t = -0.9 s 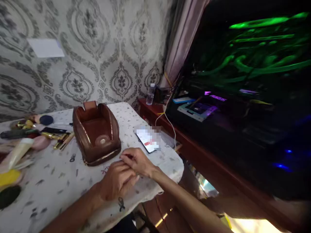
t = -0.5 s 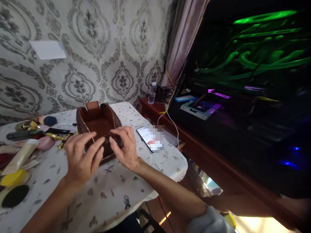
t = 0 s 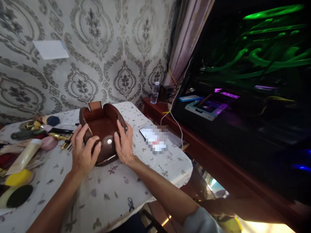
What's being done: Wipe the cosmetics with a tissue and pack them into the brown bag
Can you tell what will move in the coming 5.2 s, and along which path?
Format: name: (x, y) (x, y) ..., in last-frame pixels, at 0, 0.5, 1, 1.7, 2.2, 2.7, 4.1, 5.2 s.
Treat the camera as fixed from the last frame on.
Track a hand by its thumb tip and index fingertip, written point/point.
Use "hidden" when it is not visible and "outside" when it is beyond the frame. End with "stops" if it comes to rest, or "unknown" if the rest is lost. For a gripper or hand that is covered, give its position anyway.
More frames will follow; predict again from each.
cream tube with white cap: (25, 156) (25, 156) (25, 156) (25, 156) (25, 156) (25, 156) (61, 160) (61, 161)
left hand: (99, 142)/(100, 138) (98, 143)/(100, 138) (98, 143)/(100, 138) (98, 143)/(100, 139) (98, 143)/(99, 139) (91, 147)/(93, 134) (25, 174)/(24, 174) outside
right hand: (116, 133)/(117, 119) (117, 133)/(116, 120) (117, 133)/(116, 119) (117, 133)/(116, 119) (117, 133)/(115, 120) (113, 134)/(114, 121) (61, 150)/(61, 149) (63, 149)/(63, 146)

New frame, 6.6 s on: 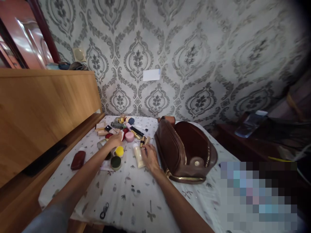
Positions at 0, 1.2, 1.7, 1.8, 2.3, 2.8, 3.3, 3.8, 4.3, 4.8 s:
red bottle with gold cap: (124, 133) (125, 156) (126, 158) (128, 156) (130, 149) (128, 150) (134, 159) (136, 159) (137, 158) (140, 157)
white tissue: (121, 135) (122, 131) (126, 144) (127, 147) (131, 160) (130, 165) (128, 163) (126, 170) (128, 170) (132, 168)
left hand: (125, 139)/(123, 136) (118, 124)/(121, 131) unknown
right hand: (143, 149)/(140, 147) (120, 169)/(124, 165) (126, 166)/(124, 169) (129, 163)/(126, 166) (127, 164)/(128, 154) (126, 172)/(129, 153) (136, 156)/(135, 147) (141, 151)/(139, 151) (143, 150)/(143, 142) (145, 149)/(146, 145)

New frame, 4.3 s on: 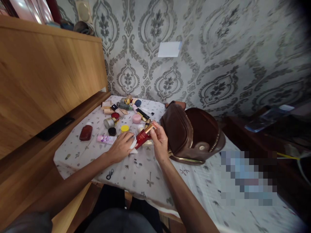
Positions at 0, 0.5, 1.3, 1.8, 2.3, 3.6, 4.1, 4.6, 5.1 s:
red bottle with gold cap: (143, 136) (146, 136) (147, 135) (148, 136) (145, 134) (142, 141) (141, 135) (187, 126) (230, 114)
white tissue: (133, 146) (137, 145) (141, 147) (136, 144) (132, 146) (125, 146) (126, 133) (155, 140) (193, 148)
left hand: (136, 143)/(135, 143) (140, 146)/(140, 133) (144, 143)/(145, 133) (137, 147)/(139, 135) (134, 135)/(133, 133) (133, 146)/(133, 137) (130, 121)/(133, 125) unknown
right hand: (152, 130)/(151, 122) (153, 129)/(154, 125) (151, 129)/(153, 126) (162, 127)/(161, 127) (164, 126)/(161, 132) (160, 127)/(157, 136) (149, 142)/(150, 136) (187, 138)/(184, 123) (245, 99)/(243, 93)

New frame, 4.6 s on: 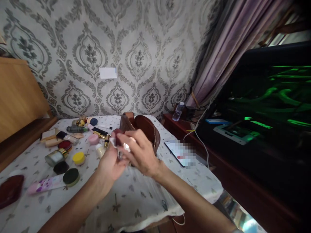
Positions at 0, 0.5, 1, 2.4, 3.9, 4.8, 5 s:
red bottle with gold cap: (118, 138) (148, 119) (144, 130) (134, 128) (142, 128) stops
white tissue: (109, 157) (140, 151) (140, 150) (140, 151) (139, 155) (138, 157) (135, 157)
right hand: (120, 148)/(116, 136) (150, 108)/(149, 104) (143, 125)/(142, 123) (133, 121)/(132, 118) (142, 125)/(142, 122) (144, 125)/(141, 123) (143, 124)/(140, 123)

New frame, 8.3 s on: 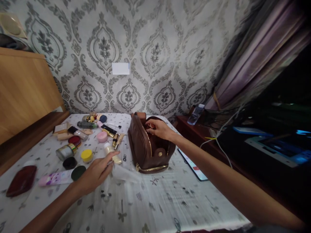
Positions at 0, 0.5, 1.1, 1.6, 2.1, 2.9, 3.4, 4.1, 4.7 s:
red bottle with gold cap: (151, 131) (122, 133) (112, 164) (102, 163) (127, 156) (101, 156) (97, 155) (96, 158) (96, 158)
white tissue: (125, 174) (114, 163) (108, 181) (110, 170) (123, 204) (88, 137) (82, 136) (41, 127) (61, 128)
left hand: (113, 162)/(119, 154) (100, 155)/(108, 153) (111, 161)/(111, 168) (105, 148)/(109, 150) (123, 164)/(128, 162) (95, 134)/(96, 139) (75, 120)/(76, 125) (21, 116)/(20, 118) (56, 128)/(57, 128)
right hand: (147, 130)/(145, 126) (127, 133)/(126, 128) (114, 158)/(115, 153) (104, 147)/(105, 144) (137, 140)/(136, 135) (104, 167)/(108, 159) (100, 162)/(102, 157) (98, 171)/(99, 160) (100, 171)/(99, 160)

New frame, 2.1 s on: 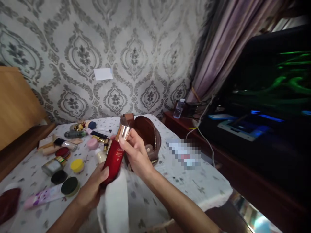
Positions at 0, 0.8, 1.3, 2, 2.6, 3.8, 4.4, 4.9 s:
red bottle with gold cap: (115, 157) (92, 163) (88, 163) (87, 167) (87, 166) (86, 162) (82, 158) (82, 158)
white tissue: (115, 204) (76, 146) (70, 146) (21, 144) (46, 142) (77, 114) (49, 157) (84, 200)
small dark red jar: hidden hidden hidden hidden hidden (81, 116) (61, 154) (96, 196)
left hand: (111, 165)/(118, 163) (83, 142)/(85, 147) (60, 131)/(62, 136) outside (41, 143)/(41, 142) (83, 115)/(77, 113) (65, 166)/(61, 157) (93, 206)/(97, 183)
right hand: (117, 140)/(118, 136) (95, 173)/(99, 165) (91, 169)/(94, 164) (91, 178)/(90, 167) (92, 179)/(90, 167) (92, 181)/(88, 174) (93, 177)/(87, 168) (91, 219)/(88, 176)

